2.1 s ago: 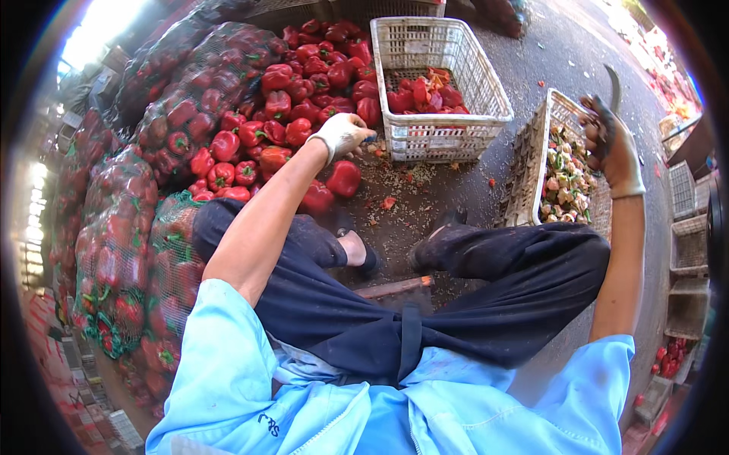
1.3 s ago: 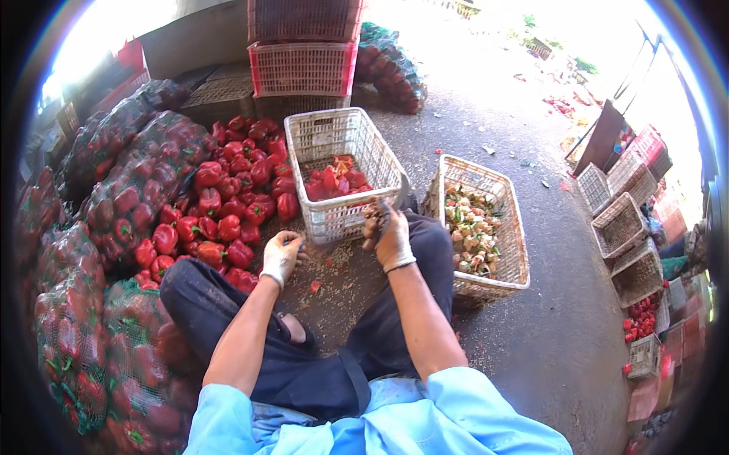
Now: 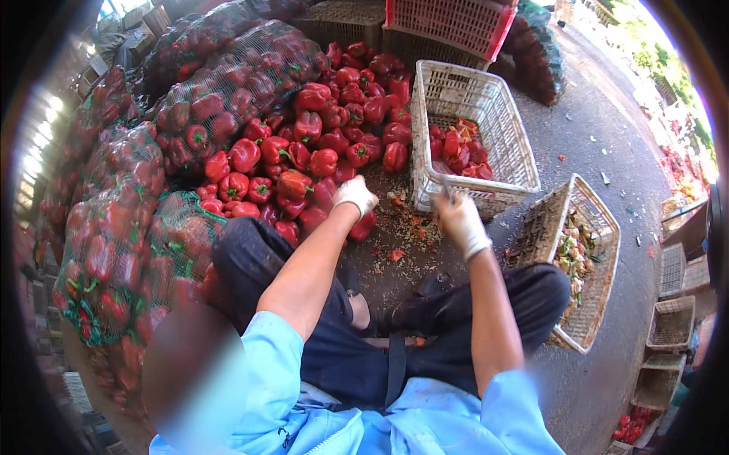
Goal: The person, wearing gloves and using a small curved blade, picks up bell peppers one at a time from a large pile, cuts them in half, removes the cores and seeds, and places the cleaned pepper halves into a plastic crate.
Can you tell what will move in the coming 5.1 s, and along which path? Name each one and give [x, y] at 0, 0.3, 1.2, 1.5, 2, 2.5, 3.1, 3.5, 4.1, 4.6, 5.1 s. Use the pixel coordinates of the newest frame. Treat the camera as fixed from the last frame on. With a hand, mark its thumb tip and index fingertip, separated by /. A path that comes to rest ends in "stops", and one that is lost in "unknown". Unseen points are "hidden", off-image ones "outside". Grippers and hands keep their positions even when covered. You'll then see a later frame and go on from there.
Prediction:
small curved knife: [445, 189] [421, 216] [412, 211] [423, 202] [425, 206] [406, 211] [405, 241] [408, 201] [449, 184] [438, 177] [418, 195]
red bell pepper: [362, 225] [349, 228] [390, 232] [392, 201] [380, 195] [378, 201] [355, 177] [381, 216] [401, 209] [400, 204] [403, 213]
left hand: [364, 201]/[353, 189] [352, 233]/[343, 209] [397, 230]/[396, 207] [394, 209]/[374, 178] [382, 204]/[366, 181] [379, 209]/[367, 191] [348, 176]/[339, 171] [375, 207]/[370, 196] [373, 201]/[390, 204] [382, 219]/[388, 205] [391, 231]/[392, 216]
right hand: [435, 186]/[431, 186] [410, 224]/[410, 227] [407, 220]/[401, 222] [420, 206]/[404, 218] [413, 212]/[408, 213] [407, 226]/[412, 190] [406, 255]/[406, 241] [395, 215]/[397, 203] [431, 200]/[429, 209] [422, 188]/[419, 196] [404, 205]/[403, 220]

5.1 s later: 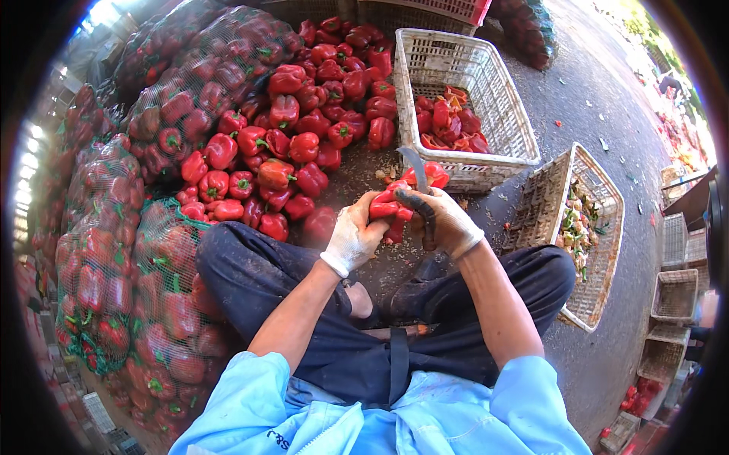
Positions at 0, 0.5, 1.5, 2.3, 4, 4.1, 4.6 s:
small curved knife: [418, 176] [456, 175] [457, 165] [497, 181] [516, 141] [518, 144] [461, 129]
red bell pepper: [401, 200] [391, 192] [397, 195] [444, 188] hidden hidden hidden
red bell pepper with long green stem: [252, 141] [252, 141] [252, 141] [252, 141] [252, 141] [256, 135] [285, 115]
left hand: [390, 217]/[390, 200] [379, 206]/[378, 189] [380, 206]/[380, 192] [412, 190]/[420, 176] [253, 156]/[259, 128] [256, 149]/[257, 123] [265, 109]/[274, 101]
right hand: [403, 188]/[403, 204] [430, 184]/[422, 191] [437, 184]/[436, 187] [483, 195]/[484, 191] [500, 154]/[498, 157] [502, 155]/[501, 158] [445, 138]/[440, 140]

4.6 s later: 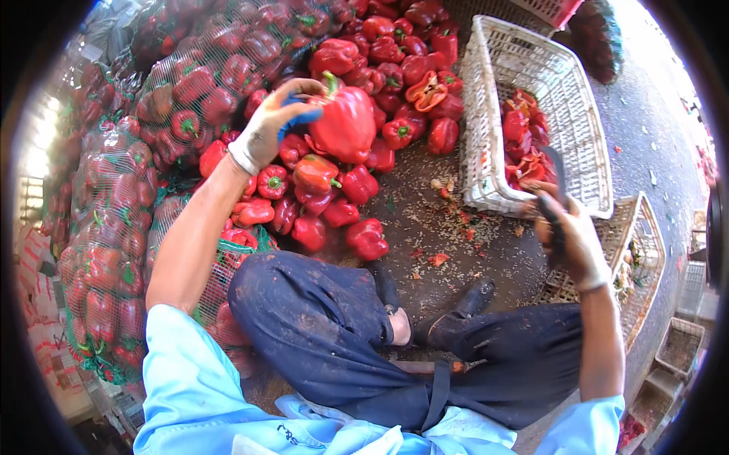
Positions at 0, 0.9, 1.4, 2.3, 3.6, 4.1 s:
small curved knife: [558, 180] [515, 230] [501, 239] [505, 226] [552, 227] [574, 207]
red bell pepper with long green stem: [343, 122] [477, 260] [454, 245] [447, 249] [492, 282] [502, 285]
left hand: [312, 104]/[323, 91] [467, 238]/[458, 208] [455, 233]/[431, 196] [441, 216]/[426, 200] [456, 252]/[461, 217] [457, 276]/[478, 233]
right hand: [542, 190]/[528, 182] [475, 253]/[488, 219] [482, 260]/[501, 218] [482, 243]/[485, 216] [521, 250]/[509, 239] [545, 253]/[530, 219]

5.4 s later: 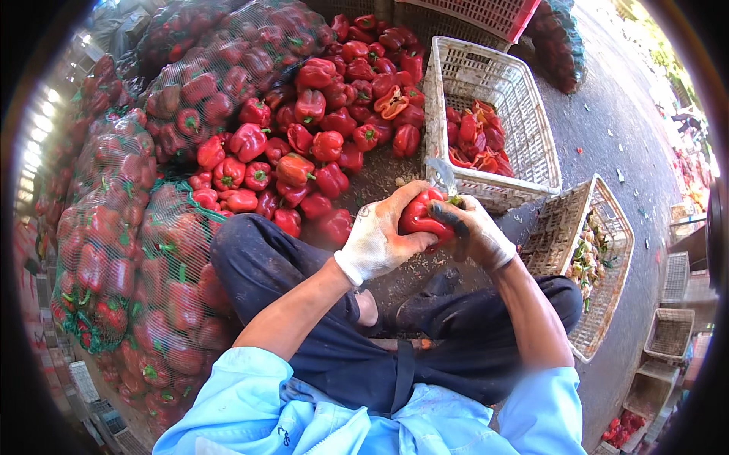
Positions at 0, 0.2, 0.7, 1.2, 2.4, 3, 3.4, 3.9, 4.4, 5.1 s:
small curved knife: [447, 182] [447, 183] [452, 188] [471, 170] [579, 186] [606, 278] hidden hidden hidden hidden
red bell pepper half: [391, 104] [391, 104] [391, 104] [391, 104] [391, 104] [391, 104] [390, 103] [425, 69] [461, 147] [461, 147]
red bell pepper with long green stem: [426, 218] [429, 216] [427, 228] [424, 223] [456, 180] [493, 157] stops
left hand: [429, 239]/[428, 186] [427, 213]/[424, 179] [421, 192]/[436, 200] [410, 190]/[425, 193] [478, 147]/[479, 146] [391, 116]/[385, 105] [389, 118]/[385, 110] [419, 65]/[414, 63] [302, 132]/[304, 119] [297, 148]/[280, 138]
right hand: [433, 203]/[428, 217] [434, 203]/[428, 206] [429, 214]/[420, 207] [455, 191]/[446, 216] [558, 199]/[549, 186] [607, 279]/[602, 279] [597, 288]/[579, 296] [589, 296]/[590, 294] [582, 301]/[585, 297] [583, 318]/[587, 310]

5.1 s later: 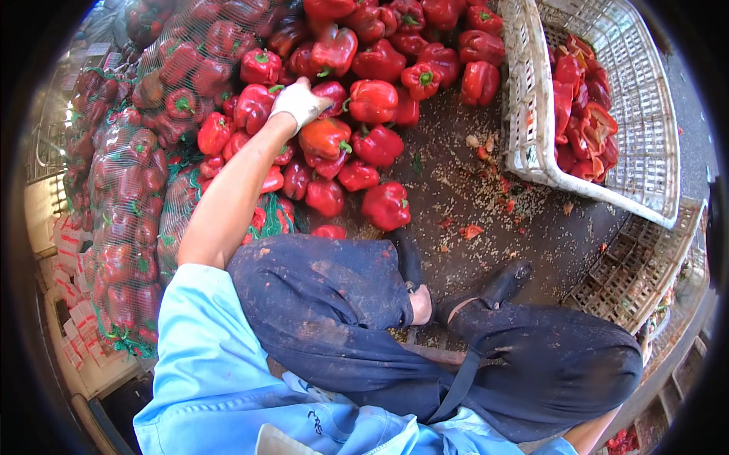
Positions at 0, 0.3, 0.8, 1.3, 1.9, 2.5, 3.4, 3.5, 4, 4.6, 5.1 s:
small curved knife: hidden hidden [708, 281] [586, 199] [622, 203] [611, 208] [597, 194] [596, 193] [599, 204] [640, 250] [668, 265]
split red bell pepper: [328, 98] [324, 98] [356, 100] [505, 303] [520, 289] [492, 234] [513, 259] [512, 259] [516, 251] [570, 329] [622, 325]
left hand: [329, 99]/[305, 87] [317, 92]/[306, 89] [339, 83]/[319, 73] [480, 235]/[471, 211] [473, 238]/[475, 210] [469, 213]/[461, 167] [486, 239]/[501, 201] [496, 241]/[500, 199] [478, 215]/[474, 172] [462, 171]/[447, 129] [644, 220]/[641, 158]
right hand: [636, 346]/[642, 336] [638, 345]/[646, 332] [684, 286]/[687, 257] [528, 252]/[533, 190] [574, 260]/[549, 185] [559, 217]/[554, 207] [563, 197]/[538, 202] [561, 198]/[541, 198] [547, 237]/[537, 202] [588, 300]/[577, 235] [622, 301]/[620, 248]

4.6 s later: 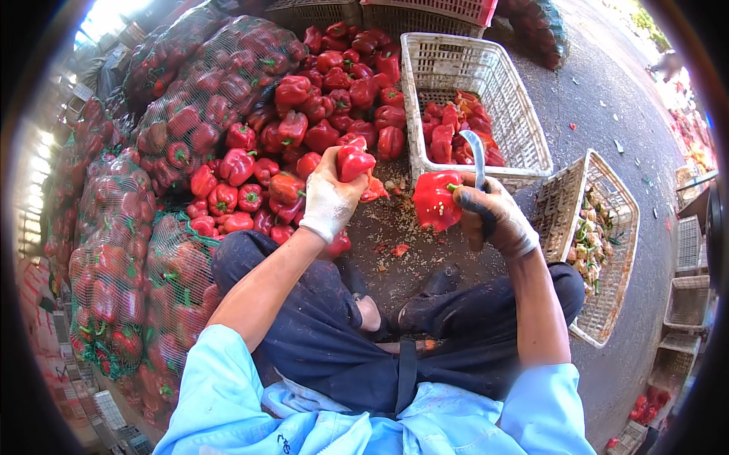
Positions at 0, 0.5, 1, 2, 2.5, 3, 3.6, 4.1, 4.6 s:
small curved knife: [477, 160] [511, 162] [480, 173] [489, 173] [509, 172] [506, 171] [641, 223] [628, 216] [612, 187]
split red bell pepper: [439, 200] [477, 192] [442, 214] [447, 216] [468, 210] [470, 207] hidden hidden hidden
left hand: [368, 169]/[357, 149] [467, 143]/[467, 124] [458, 182]/[458, 180] [438, 161]/[456, 173] [461, 164]/[470, 174] [467, 159]/[472, 167] [414, 95]/[405, 82] [281, 208]/[300, 181] [287, 201]/[292, 177]
right hand: [449, 190]/[442, 180] [481, 190]/[477, 177] [451, 201]/[451, 186] [465, 192]/[458, 192] [480, 189]/[472, 184] [481, 195]/[474, 199] [620, 230]/[619, 222] [605, 229]/[610, 215] [592, 199]/[590, 191]

